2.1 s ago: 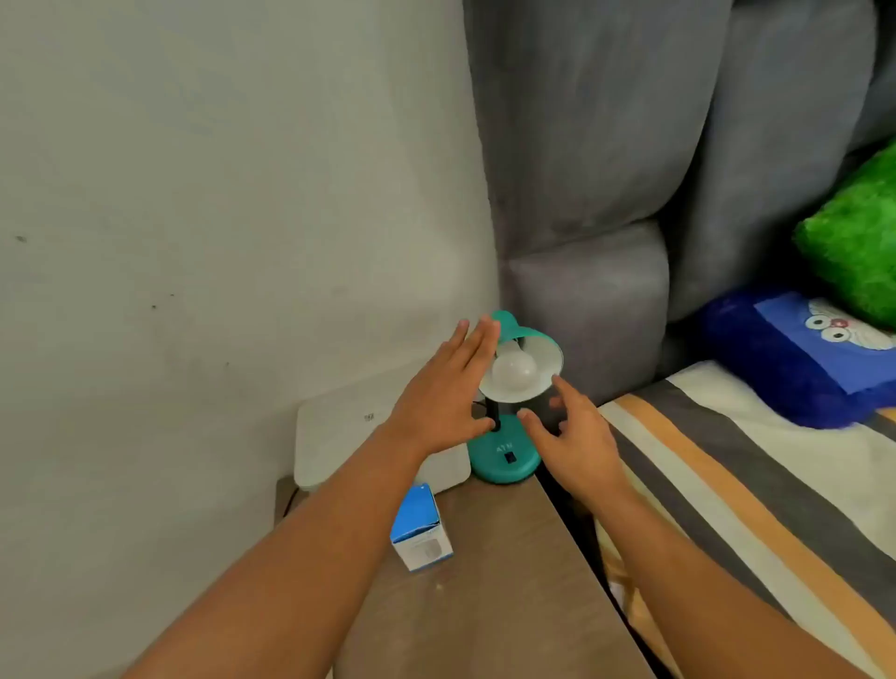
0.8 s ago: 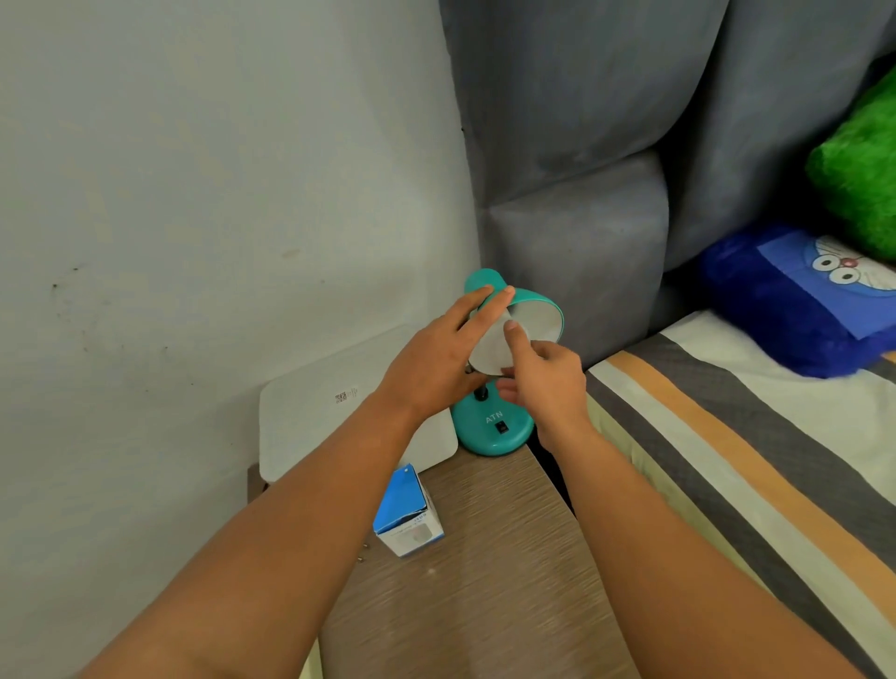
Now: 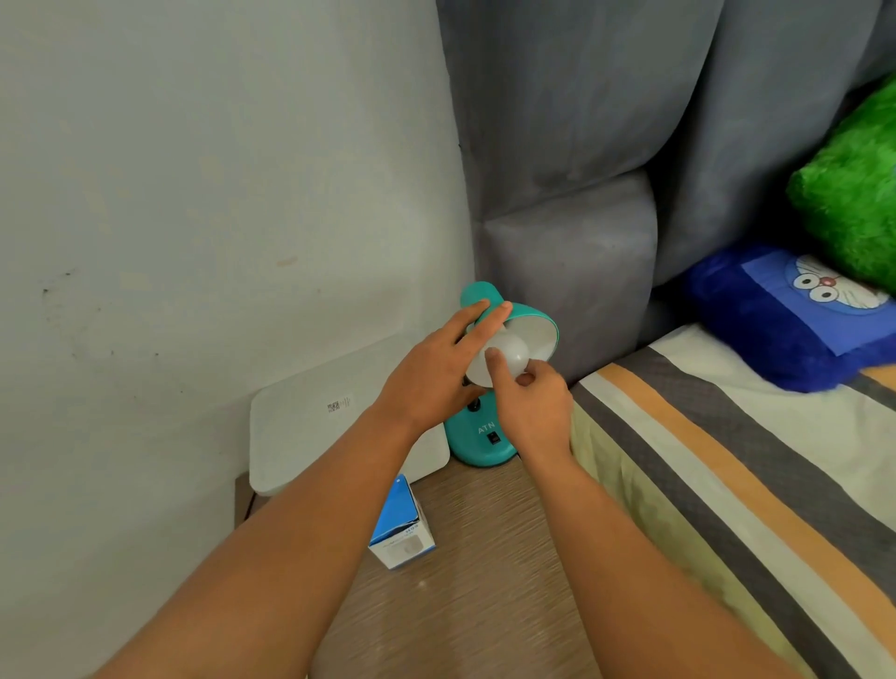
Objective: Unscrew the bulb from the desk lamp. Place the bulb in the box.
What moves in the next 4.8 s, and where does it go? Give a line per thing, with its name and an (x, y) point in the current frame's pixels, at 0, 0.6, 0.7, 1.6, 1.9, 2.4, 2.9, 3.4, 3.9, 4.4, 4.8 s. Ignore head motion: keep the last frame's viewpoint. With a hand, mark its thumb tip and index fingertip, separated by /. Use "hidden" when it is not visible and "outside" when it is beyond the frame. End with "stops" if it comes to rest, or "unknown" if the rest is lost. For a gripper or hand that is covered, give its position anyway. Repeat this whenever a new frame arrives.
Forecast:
white light bulb: (507, 353) (507, 354) (508, 357) (507, 356) (507, 356) (509, 356) (510, 357) (519, 373) (546, 441) (526, 494) (505, 484)
left hand: (485, 385)/(501, 301) (490, 384)/(502, 303) (489, 386)/(504, 303) (483, 385)/(502, 304) (490, 383)/(501, 304) (494, 381)/(503, 306) (490, 385)/(505, 306) (487, 383)/(501, 303) (492, 417)/(448, 334) (508, 535)/(474, 484) (515, 531)/(472, 491)
right hand: (487, 350)/(500, 371) (489, 354)/(525, 343) (481, 374)/(525, 339) (479, 366)/(528, 345) (498, 346)/(502, 374) (504, 346)/(502, 376) (500, 346)/(507, 374) (490, 385)/(538, 370) (523, 448)/(570, 431) (516, 506)/(547, 486) (498, 498)/(530, 476)

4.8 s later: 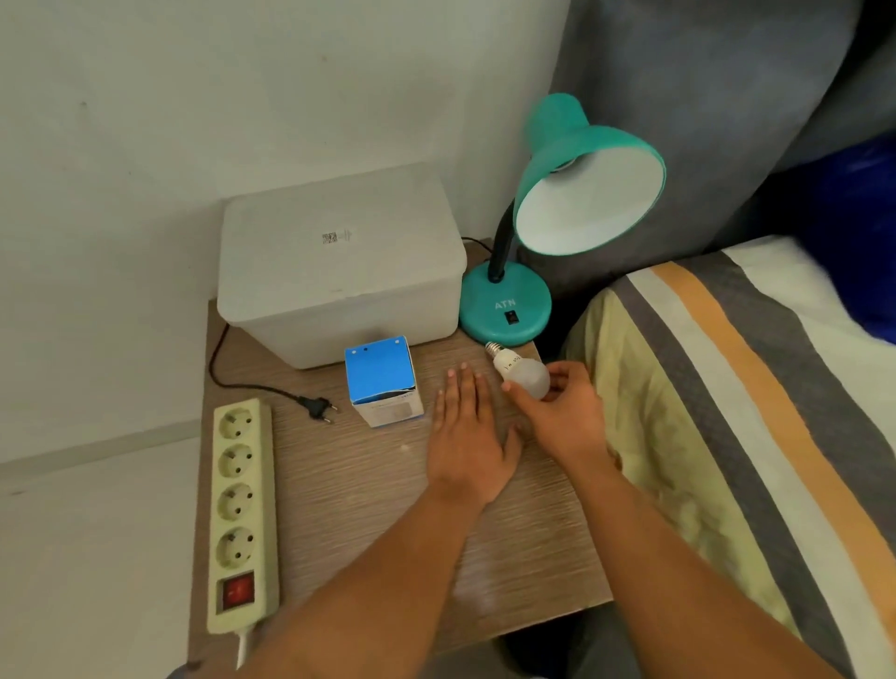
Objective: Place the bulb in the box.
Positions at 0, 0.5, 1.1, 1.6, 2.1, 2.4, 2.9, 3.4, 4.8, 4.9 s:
white light bulb: (522, 372) (518, 371) (488, 375) (467, 385) (447, 395) stops
white light bulb: hidden hidden hidden hidden (375, 378) (376, 373) (375, 370) (379, 368) (423, 354) (426, 358)
left hand: (514, 419)/(475, 369) (511, 421)/(472, 369) (411, 465)/(392, 412) (389, 422)/(349, 352) (379, 412)/(346, 342) (380, 414)/(344, 337) (380, 414)/(333, 323) (380, 414)/(334, 321) (378, 413)/(352, 350) (378, 413)/(352, 349)
right hand: (505, 384)/(544, 368) (500, 385)/(540, 363) (445, 385)/(470, 345) (389, 391)/(395, 350) (400, 341)/(394, 329) (402, 309)/(403, 337) (388, 370)/(403, 339) (362, 390)/(396, 346) (408, 366)/(447, 331) (410, 372)/(449, 337)

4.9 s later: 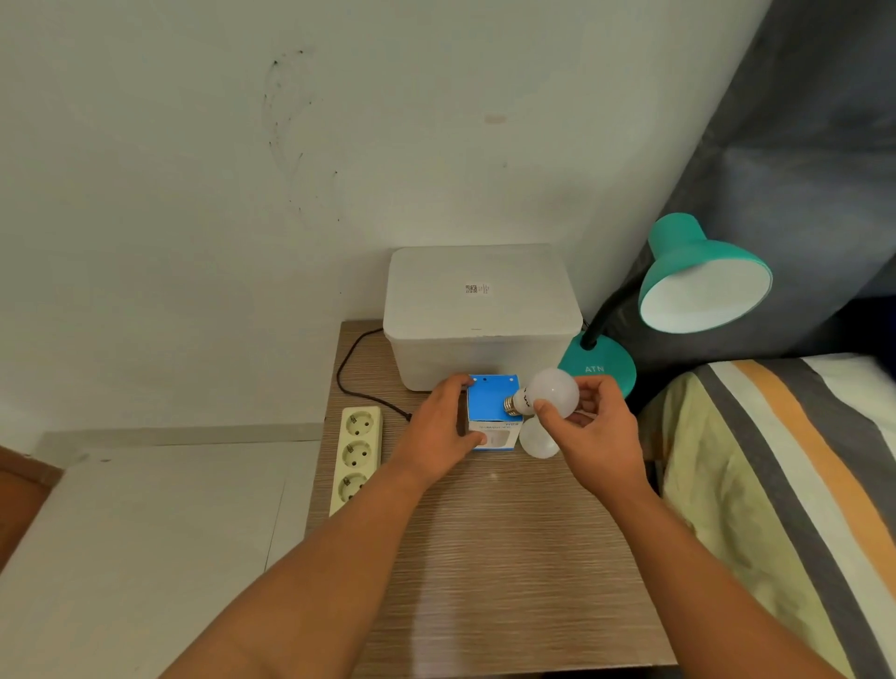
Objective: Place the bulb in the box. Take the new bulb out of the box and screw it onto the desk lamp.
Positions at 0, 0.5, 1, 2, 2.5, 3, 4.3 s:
white light bulb: (547, 393) (598, 400) (747, 370) (688, 295) stops
left hand: (483, 437)/(471, 379) (488, 443)/(475, 381) (620, 404)/(634, 310) (657, 314)/(717, 238) (666, 315)/(720, 239) (659, 315)/(717, 239) (654, 316)/(718, 238)
right hand: (535, 402)/(567, 381) (589, 410)/(614, 378) (738, 376)/(783, 370) (657, 307)/(719, 286) (720, 289)/(732, 287) (702, 285)/(713, 298) (676, 294)/(710, 297)

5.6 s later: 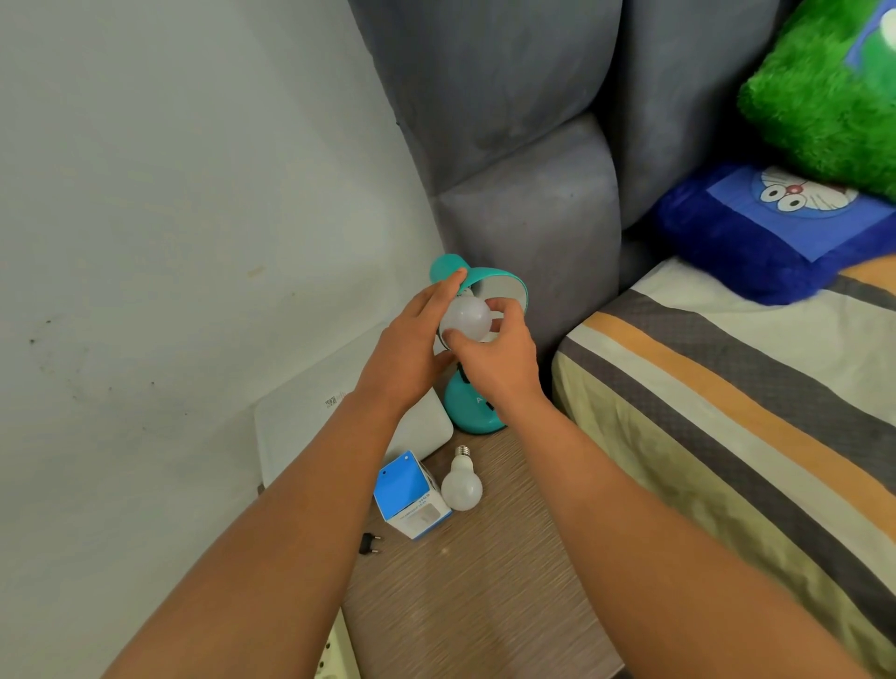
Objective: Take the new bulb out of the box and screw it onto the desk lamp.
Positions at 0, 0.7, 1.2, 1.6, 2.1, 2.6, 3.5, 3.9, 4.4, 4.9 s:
right hand: (447, 324)/(482, 300) (459, 315)/(493, 302) (495, 312)/(503, 293) (491, 297)/(483, 319) (475, 295)/(481, 321) (455, 309)/(482, 306) (476, 285)/(473, 321) (455, 313)/(488, 288) (468, 300)/(485, 303) (468, 317)/(508, 308)

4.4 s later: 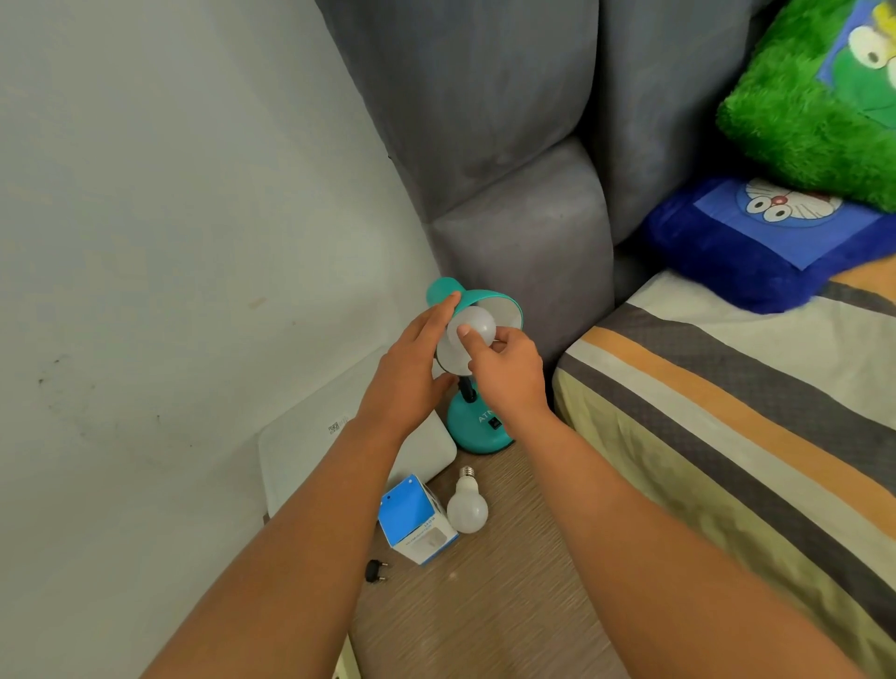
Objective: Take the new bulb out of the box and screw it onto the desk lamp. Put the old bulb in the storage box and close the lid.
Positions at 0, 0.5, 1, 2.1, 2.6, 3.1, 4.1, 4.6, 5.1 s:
white storage box lid: (336, 427) (336, 427) (336, 427) (306, 413) (367, 548) (478, 651) (500, 656) stops
left hand: (462, 367)/(452, 293) (456, 374)/(441, 291) (356, 457)/(324, 417) (294, 505)/(245, 465) outside/(277, 622) outside outside (328, 554)/(275, 547) (328, 491)/(257, 477)
right hand: (464, 323)/(481, 324) (465, 340)/(505, 329) (439, 429)/(441, 411) (376, 434)/(381, 380) (462, 582)/(451, 502) outside/(559, 603) outside/(586, 609) (476, 544)/(463, 487) (455, 524)/(455, 475)

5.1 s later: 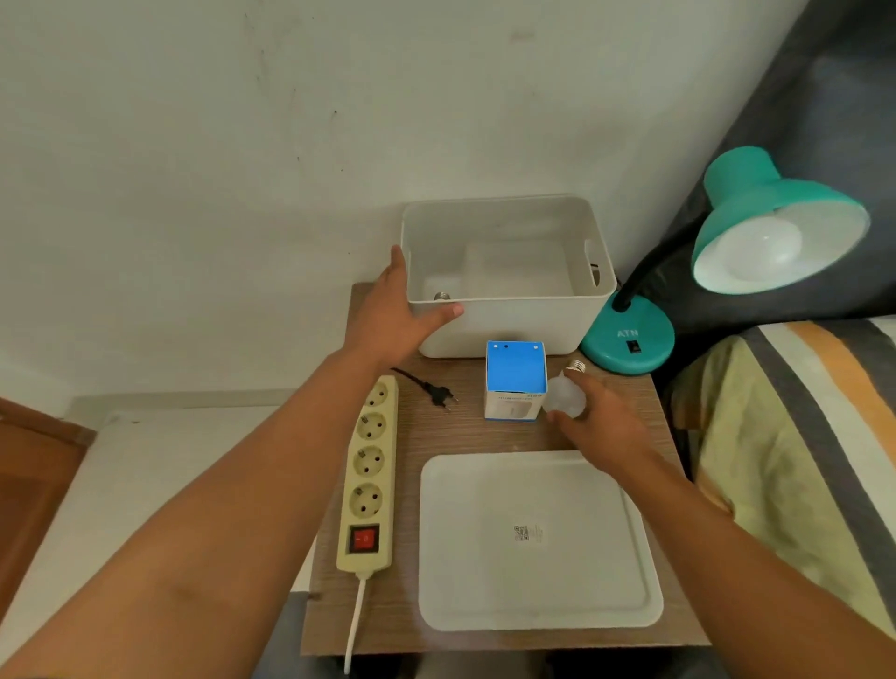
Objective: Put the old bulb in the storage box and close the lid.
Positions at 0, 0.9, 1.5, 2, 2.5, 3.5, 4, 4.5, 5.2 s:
white light bulb: (566, 393) (543, 255) (549, 263) (549, 263) (549, 263) (549, 263) hidden hidden hidden
white storage box lid: (535, 536) (535, 536) (535, 536) (535, 536) (532, 535) (530, 357) (513, 242) (503, 247) (502, 248)
left hand: (463, 304)/(393, 246) (461, 303)/(395, 247) (456, 305)/(386, 246) (462, 549)/(428, 481) (481, 644)/(427, 553) (458, 463)/(412, 365) (458, 310)/(422, 256) (447, 303)/(414, 256) (452, 299)/(392, 252)
right hand: (549, 411)/(569, 369) (545, 274)/(538, 227) (552, 261)/(558, 208) (605, 526)/(632, 472) (601, 631)/(643, 540) (605, 454)/(652, 354) (564, 282)/(598, 243) (559, 273)/(606, 243) (600, 261)/(608, 242)

